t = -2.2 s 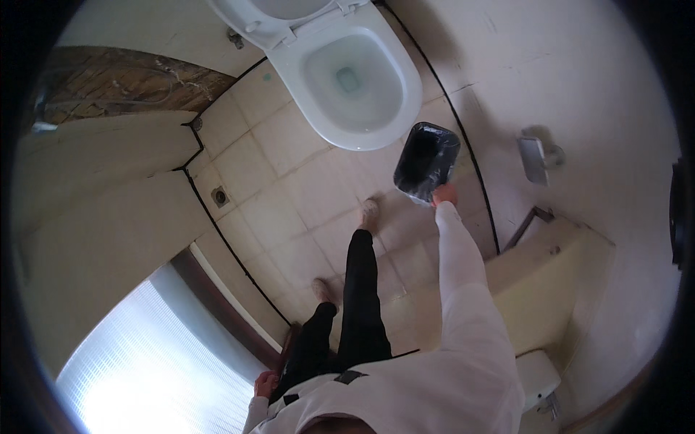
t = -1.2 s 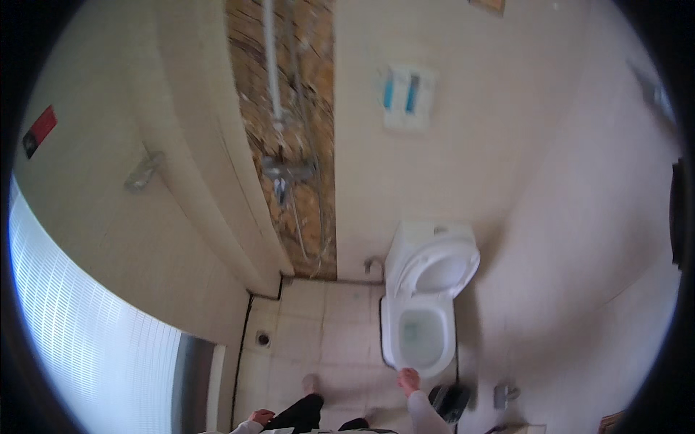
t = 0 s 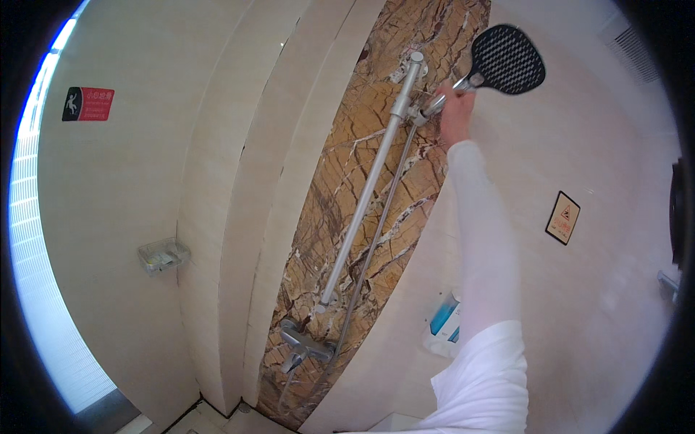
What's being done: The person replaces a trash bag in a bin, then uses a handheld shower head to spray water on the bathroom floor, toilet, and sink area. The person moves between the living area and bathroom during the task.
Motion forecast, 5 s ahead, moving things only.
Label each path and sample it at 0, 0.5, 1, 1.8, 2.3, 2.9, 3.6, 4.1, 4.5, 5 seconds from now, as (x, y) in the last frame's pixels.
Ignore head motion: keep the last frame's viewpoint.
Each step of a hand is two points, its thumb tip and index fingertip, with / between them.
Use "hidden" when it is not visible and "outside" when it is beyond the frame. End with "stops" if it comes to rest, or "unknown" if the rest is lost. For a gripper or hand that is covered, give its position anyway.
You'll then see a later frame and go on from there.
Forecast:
chrome handheld shower head: (502, 63) (511, 38) (367, 260) outside outside outside outside (505, 410) outside outside
chrome shower faucet lever: (293, 361) (293, 361) (293, 361) (319, 355) (318, 343) (323, 342) stops
left hand: outside outside (209, 429)/(211, 431) (326, 358)/(319, 362) (318, 333)/(317, 345) (168, 426)/(163, 430) (232, 419)/(231, 423) (184, 423)/(185, 426) (208, 416)/(205, 418) (195, 412)/(192, 414)
right hand: (442, 85)/(450, 88) (492, 84)/(509, 87) (388, 310)/(393, 314) outside outside outside outside (477, 430)/(482, 432) outside outside

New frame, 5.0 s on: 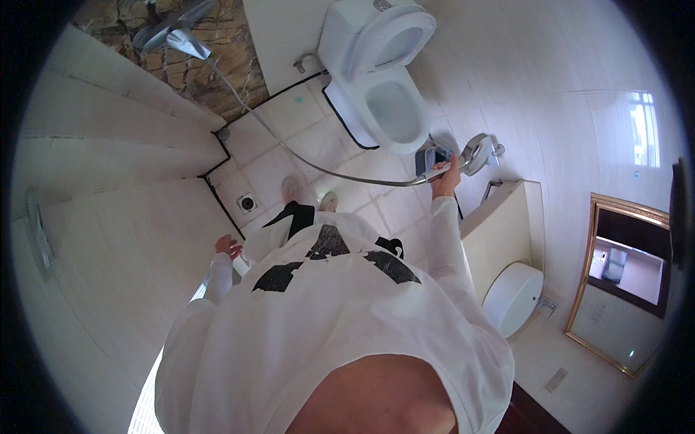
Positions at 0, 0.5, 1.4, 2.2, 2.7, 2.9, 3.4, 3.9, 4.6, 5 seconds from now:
chrome handheld shower head: (476, 155) (467, 193) (445, 193) (460, 182) (479, 154) (479, 135) (427, 115) (396, 126) (410, 246) (394, 256)
left hand: (229, 234)/(231, 236) (237, 185)/(239, 186) (219, 206)/(218, 206) (227, 231)/(225, 231) (232, 220)/(237, 222) (235, 224)/(239, 225) (256, 256)/(255, 256) (258, 275)/(258, 274) (239, 264)/(238, 264) (227, 254)/(228, 254)
right hand: (455, 154)/(451, 159) (453, 189)/(441, 190) (425, 191)/(420, 190) (428, 177)/(433, 180) (452, 148)/(457, 152) (451, 132)/(457, 135) (405, 131)/(410, 131) (373, 140)/(379, 139) (390, 232)/(385, 235) (377, 238)/(366, 238)

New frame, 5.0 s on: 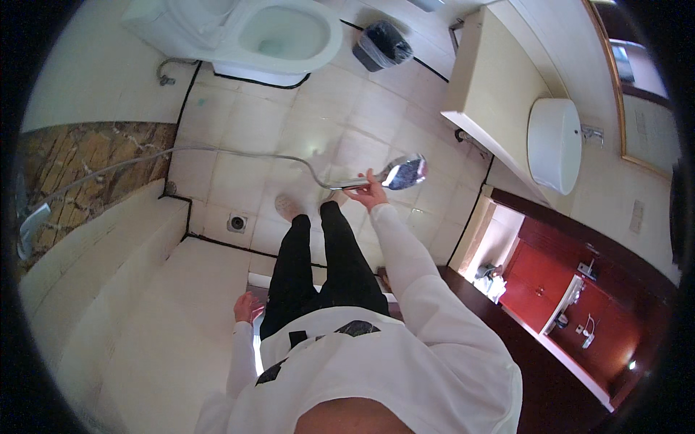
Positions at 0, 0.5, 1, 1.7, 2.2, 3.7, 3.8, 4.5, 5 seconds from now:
chrome handheld shower head: (402, 174) (435, 181) (433, 169) (420, 162) (447, 230) (418, 271) (420, 271) (426, 257) (423, 260)
left hand: (247, 293)/(250, 291) (254, 290)/(255, 286) (274, 292)/(274, 289) (290, 292)/(289, 289) (271, 282)/(272, 279) (375, 250)/(387, 243) (376, 252)/(384, 244) (382, 254)/(386, 243) (379, 250)/(380, 239)
right hand: (370, 169)/(361, 175) (411, 166)/(401, 169) (406, 163)/(399, 167) (392, 163)/(386, 167) (435, 209)/(426, 208) (402, 260)/(396, 247) (409, 270)/(403, 254) (412, 259)/(407, 257) (405, 256)/(406, 246)

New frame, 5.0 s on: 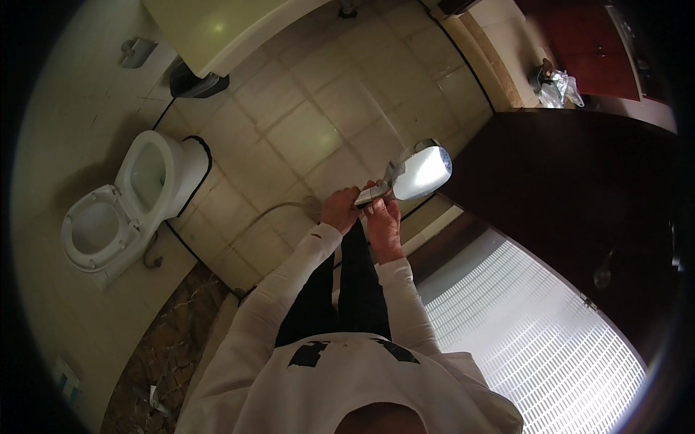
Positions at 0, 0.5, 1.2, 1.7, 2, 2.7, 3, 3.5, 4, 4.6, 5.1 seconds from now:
chrome handheld shower head: (418, 173) (431, 215) (475, 240) (481, 149) (493, 99) (454, 42) (423, 56) (448, 23) (395, 21) (358, 28) (384, 65)
left hand: (366, 209)/(354, 200) (367, 226)/(368, 217) (333, 225)/(338, 209) (299, 231)/(296, 216) (295, 244)/(290, 232) (353, 319)/(346, 316) (361, 295)/(353, 292) (373, 274)/(366, 271) (442, 217)/(435, 220) (500, 138)/(495, 141) (531, 121)/(527, 124)
right hand: (380, 200)/(379, 183) (385, 216)/(388, 215) (448, 224)/(446, 222) (451, 149)/(451, 150) (467, 104)/(463, 108) (441, 49)/(441, 53) (411, 66)/(412, 69) (428, 30)/(424, 34) (392, 37)/(393, 43) (362, 47)/(363, 51) (387, 82)/(393, 86)

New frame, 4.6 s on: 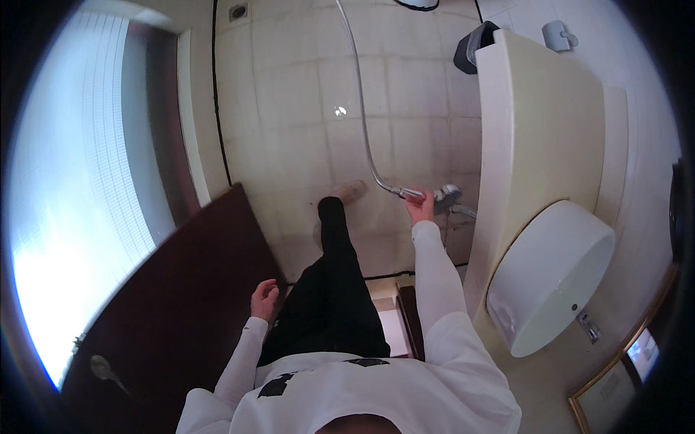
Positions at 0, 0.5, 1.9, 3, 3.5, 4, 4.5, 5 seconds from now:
chrome handheld shower head: (444, 197) (397, 198) (470, 224) (418, 221) (403, 194) (451, 257) (408, 271) (409, 269)
left hand: (276, 288)/(274, 280) (286, 327)/(284, 322) (318, 343)/(317, 338) (326, 337)/(324, 332) (319, 346)/(317, 342) (293, 361)/(287, 354) (258, 396)/(259, 389) (249, 398)/(250, 391)
right hand: (424, 190)/(419, 188) (378, 192)/(371, 195) (448, 199)/(435, 195) (396, 201)/(388, 198) (386, 186)/(378, 182) (442, 232)/(438, 227) (398, 243)/(388, 241) (391, 239)/(382, 235)

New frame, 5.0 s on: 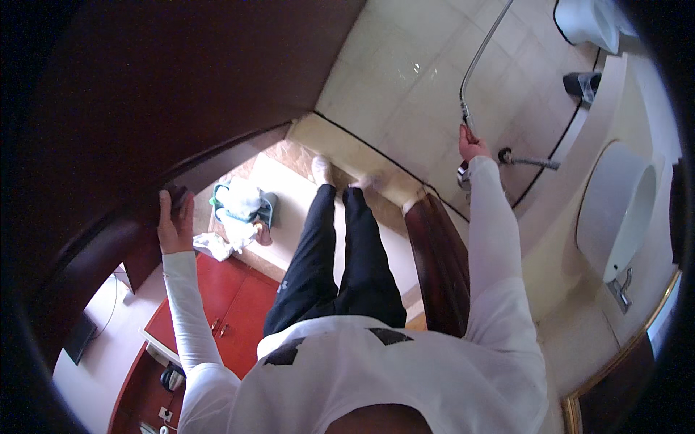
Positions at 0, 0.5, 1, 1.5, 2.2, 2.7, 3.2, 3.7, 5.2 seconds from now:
chrome handheld shower head: (466, 174) (502, 172) (461, 189) (441, 142) (450, 152) (446, 148) (428, 140) (445, 137) (486, 112)
left hand: (162, 195)/(170, 188) (153, 198)/(162, 190) (155, 206)/(165, 196) (166, 203)/(174, 196) (161, 201)/(173, 193) (161, 201)/(172, 195) (161, 203)/(174, 196) (161, 206)/(175, 198) (232, 228)/(242, 227)
right hand: (474, 130)/(467, 122) (493, 169)/(501, 177) (457, 152)/(453, 156) (447, 117)/(444, 107) (455, 128)/(450, 119) (455, 127)/(452, 120) (429, 115)/(424, 107) (450, 111)/(445, 103) (482, 90)/(478, 81)

